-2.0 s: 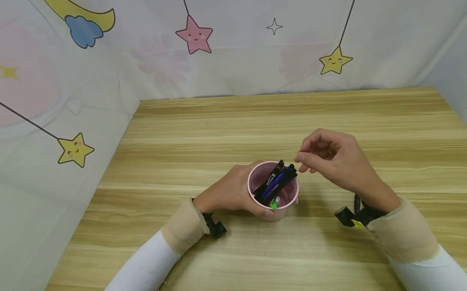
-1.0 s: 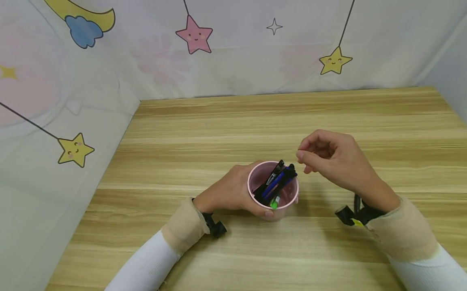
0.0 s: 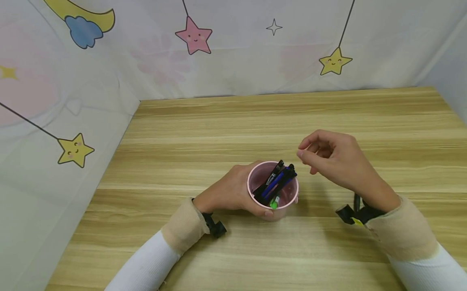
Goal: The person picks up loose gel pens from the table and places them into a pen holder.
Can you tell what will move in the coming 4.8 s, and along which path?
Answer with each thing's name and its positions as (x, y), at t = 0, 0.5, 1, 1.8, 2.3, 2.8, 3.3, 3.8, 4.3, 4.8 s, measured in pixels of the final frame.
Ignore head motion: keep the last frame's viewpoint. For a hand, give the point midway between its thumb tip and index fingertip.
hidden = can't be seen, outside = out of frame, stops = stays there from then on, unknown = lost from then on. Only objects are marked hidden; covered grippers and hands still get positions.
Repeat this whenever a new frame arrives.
right hand: (294, 153) (294, 152) (296, 152) (296, 153) (297, 154) (298, 154) (300, 153) (301, 155) (301, 157) (302, 158)

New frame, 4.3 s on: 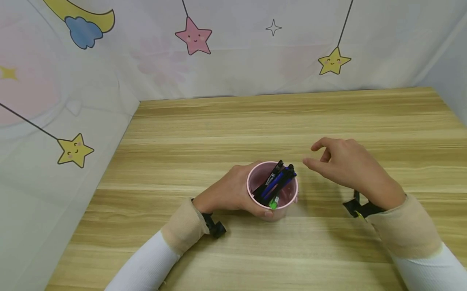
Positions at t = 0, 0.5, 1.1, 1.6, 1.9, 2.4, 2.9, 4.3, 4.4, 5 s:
right hand: (301, 156) (302, 158) (306, 158) (309, 157) (312, 157) (315, 157) (319, 158) (331, 164) (332, 165) (340, 168)

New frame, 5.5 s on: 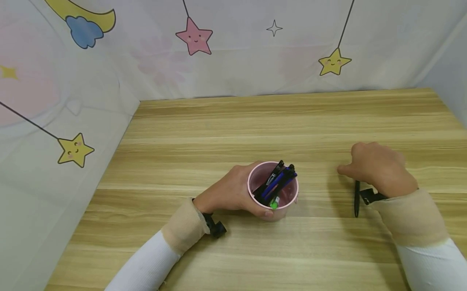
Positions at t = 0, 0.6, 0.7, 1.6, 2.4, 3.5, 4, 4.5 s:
black gel pen: (358, 188) (358, 188) (358, 188) (355, 187) (356, 187) (357, 183) (357, 181) (355, 178)
right hand: (344, 169) (347, 172) (348, 172) (348, 175) (344, 169) (342, 167) (342, 159) (340, 156)

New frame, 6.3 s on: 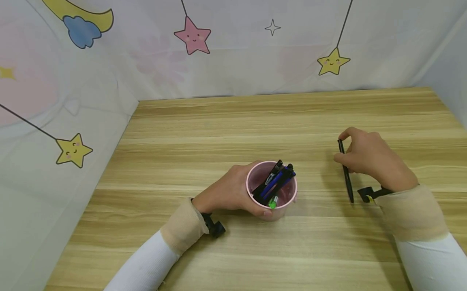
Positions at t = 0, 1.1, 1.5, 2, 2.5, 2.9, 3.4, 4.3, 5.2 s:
black gel pen: (346, 171) (339, 166) (337, 165) (336, 165) (334, 163) (332, 161) (329, 158) (328, 154) (328, 150)
right hand: (332, 148) (326, 143) (326, 142) (325, 141) (325, 140) (325, 138) (325, 134) (326, 129) (326, 124)

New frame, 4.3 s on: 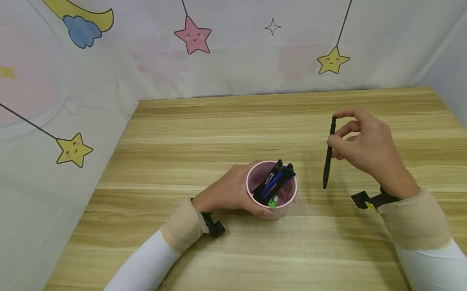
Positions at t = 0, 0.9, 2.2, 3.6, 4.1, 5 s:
black gel pen: (329, 153) (328, 149) (325, 145) (320, 148) (321, 150) (313, 153)

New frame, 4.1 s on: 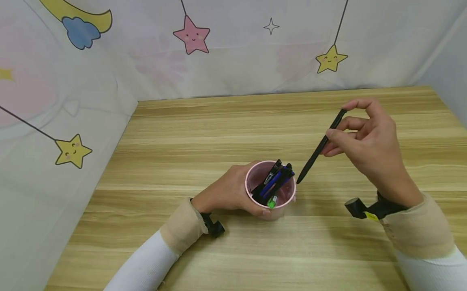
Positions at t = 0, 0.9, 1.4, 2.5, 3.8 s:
black gel pen: (321, 146) (313, 150) (306, 155) (293, 170) (277, 186)
right hand: (329, 123) (323, 129) (317, 135) (301, 154) (289, 165)

